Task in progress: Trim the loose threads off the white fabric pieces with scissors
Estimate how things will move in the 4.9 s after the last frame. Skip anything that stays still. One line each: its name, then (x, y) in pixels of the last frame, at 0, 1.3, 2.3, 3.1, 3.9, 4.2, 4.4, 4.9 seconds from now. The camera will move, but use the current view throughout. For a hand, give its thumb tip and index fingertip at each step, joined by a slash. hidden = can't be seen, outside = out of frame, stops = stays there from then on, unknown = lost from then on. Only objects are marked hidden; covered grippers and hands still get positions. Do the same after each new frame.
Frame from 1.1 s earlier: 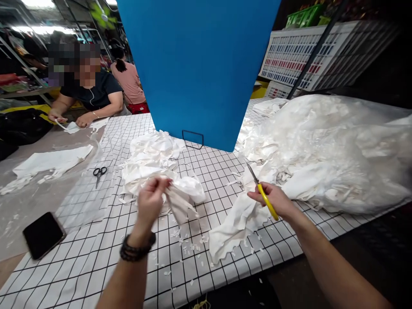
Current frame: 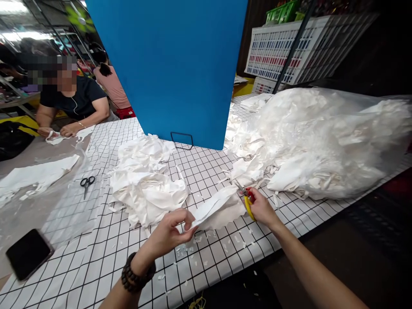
scissors with red and yellow handles: (247, 197) (223, 234) (223, 221) (226, 235) (226, 238) (227, 236) (250, 207) (220, 226)
white fabric piece: (218, 209) (200, 204) (197, 206) (195, 208) (195, 209) (195, 209) (201, 217) (188, 215)
left hand: (196, 228)/(186, 231) (213, 223)/(214, 233) (204, 223)/(208, 231) (203, 224)/(205, 234) (204, 228)/(206, 237) (203, 225)/(206, 235) (186, 218)/(188, 225) (201, 238)/(203, 243)
right hand: (242, 200)/(242, 194) (210, 240)/(217, 228) (212, 227)/(217, 217) (215, 246)/(225, 230) (216, 243)/(228, 235) (220, 239)/(232, 237) (237, 217)/(242, 214) (216, 234)/(218, 223)

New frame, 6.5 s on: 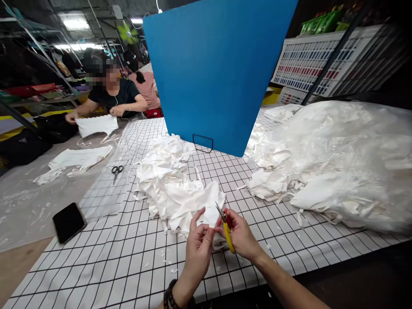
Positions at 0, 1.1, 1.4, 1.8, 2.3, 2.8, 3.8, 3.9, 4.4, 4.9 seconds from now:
scissors with red and yellow handles: (226, 226) (235, 239) (237, 239) (236, 239) (261, 198) (257, 181) (272, 172) (275, 169) (267, 210) (245, 223)
white fabric piece: (202, 206) (202, 205) (202, 205) (203, 205) (205, 211) (186, 190) (175, 197) stops
white fabric piece: hidden hidden hidden hidden (267, 179) (259, 181) (247, 195) (246, 191) (234, 197) (231, 199)
left hand: (213, 227)/(218, 233) (216, 229)/(219, 238) (217, 230)/(220, 239) (217, 229)/(220, 238) (204, 225)/(204, 214) (177, 189)/(184, 173) (229, 198)/(230, 195) (225, 191)/(225, 189) (212, 175)/(210, 172) (244, 221)/(247, 225)
right hand: (216, 227)/(220, 222) (227, 246)/(237, 238) (230, 246)/(242, 240) (230, 243)/(243, 242) (257, 199)/(258, 197) (249, 183)/(251, 181) (271, 173)/(271, 171) (273, 170)/(275, 168) (268, 211)/(268, 211) (248, 221)/(249, 229)

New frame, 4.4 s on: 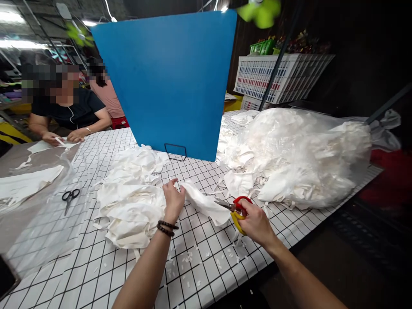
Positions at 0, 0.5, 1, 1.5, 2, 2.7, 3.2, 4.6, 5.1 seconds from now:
scissors with red and yellow handles: (236, 211) (218, 229) (205, 219) (216, 176) (218, 201) (220, 243) (219, 244) (225, 246) (212, 222)
white fabric piece: (207, 204) (205, 207) (197, 212) (193, 190) (187, 218) (192, 217) (192, 217) (193, 218) (178, 228)
left hand: (185, 186)/(183, 182) (217, 227)/(221, 231) (201, 236)/(205, 236) (187, 206)/(196, 206) (190, 233)/(199, 236) (199, 240)/(205, 244) (199, 241)/(204, 245) (195, 244)/(201, 251) (144, 250)/(141, 247)
right hand: (237, 213)/(237, 212) (220, 227)/(222, 234) (207, 221)/(202, 217) (206, 179)/(207, 170) unknown

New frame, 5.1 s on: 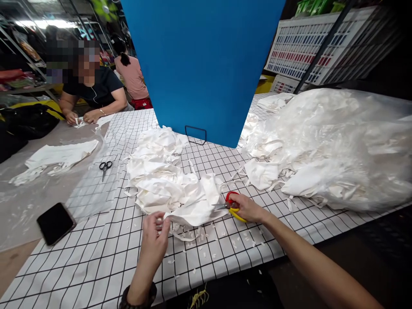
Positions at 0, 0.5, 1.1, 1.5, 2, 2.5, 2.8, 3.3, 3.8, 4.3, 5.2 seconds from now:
scissors with red and yellow handles: (230, 206) (239, 219) (230, 211) (225, 212) (232, 218) (232, 221) (233, 222) (234, 223) (259, 191) (255, 149) (262, 169)
white fabric piece: (198, 206) (198, 212) (194, 210) (191, 211) (193, 209) (193, 209) (192, 209) (193, 209) (199, 202) (178, 184) (170, 191)
white fabric piece: (261, 173) (261, 173) (261, 173) (261, 173) (261, 173) (261, 173) (261, 173) (261, 173) (261, 173) (267, 163) (270, 196)
left hand: (168, 219)/(165, 216) (231, 218)/(237, 222) (217, 216)/(222, 221) (210, 211)/(215, 218) (213, 212)/(217, 222) (214, 215)/(218, 225) (216, 215)/(220, 224) (216, 215)/(218, 224) (200, 210)/(197, 200) (187, 179)/(180, 173) unknown
right hand: (231, 210)/(230, 209) (239, 218)/(236, 216) (219, 210)/(222, 205) (216, 213)/(221, 208) (228, 225)/(235, 217) (225, 229)/(233, 222) (227, 226)/(238, 222) (228, 223)/(241, 224) (258, 193)/(257, 190) (248, 151)/(250, 149) (247, 173)/(253, 168)

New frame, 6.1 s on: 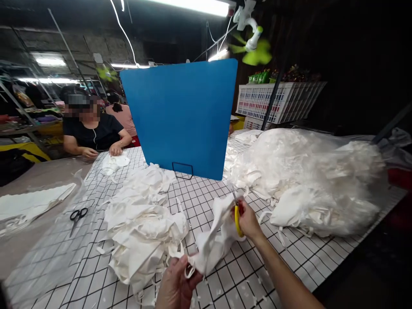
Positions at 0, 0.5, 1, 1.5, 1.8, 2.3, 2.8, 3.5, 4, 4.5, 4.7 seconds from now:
scissors with red and yellow handles: (238, 214) (231, 269) (217, 289) (230, 275) (224, 288) (229, 273) (248, 276) (260, 276) (256, 282) (256, 281) (253, 281)
white fabric piece: (217, 234) (209, 246) (211, 244) (210, 245) (210, 243) (210, 249) (215, 241) (221, 237) (220, 239) stops
left hand: (189, 253)/(189, 260) (187, 294)/(188, 282) (203, 302)/(198, 297) (208, 283)/(204, 280) (213, 292)/(210, 284) (215, 308)/(216, 308) (228, 269)/(233, 280) (233, 260)/(236, 269) (232, 269)/(236, 280) (230, 268)/(235, 282) (227, 268)/(232, 283)
right hand: (233, 213)/(236, 206) (224, 281)/(223, 263) (216, 297)/(213, 283) (216, 274)/(220, 263) outside/(212, 278) (219, 278)/(220, 267) (228, 273)/(234, 260) (255, 285)/(261, 270) (249, 290)/(257, 274) (250, 285)/(263, 283) (248, 285)/(260, 281)

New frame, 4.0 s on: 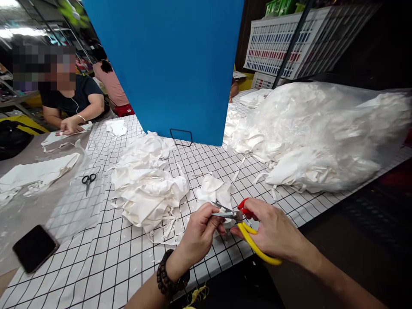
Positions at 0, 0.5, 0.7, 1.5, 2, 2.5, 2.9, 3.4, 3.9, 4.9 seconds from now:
scissors with red and yellow handles: (243, 223) (244, 223) (241, 223) (219, 175) (233, 172) (227, 210) (251, 190) (233, 207) (217, 215) (220, 222)
white fabric piece: (214, 194) (213, 193) (213, 194) (212, 204) (205, 206) (208, 207) (199, 187) (192, 193) (188, 197) (187, 198)
left hand: (222, 214)/(226, 222) (221, 214)/(225, 224) (219, 214)/(222, 224) (201, 226)/(200, 238) (185, 222)/(172, 238) (183, 217)/(180, 221) (179, 139)/(182, 139) (210, 208)/(216, 222) (203, 221)/(208, 223) (200, 220)/(205, 224)
right hand: (237, 229)/(245, 218) (238, 226)/(250, 224) (236, 226)/(247, 223) (215, 180)/(215, 175) (230, 176)/(230, 173) (229, 221)/(223, 211) (234, 199)/(242, 195) (217, 211)/(226, 211) (206, 217)/(207, 208) (216, 230)/(224, 220)

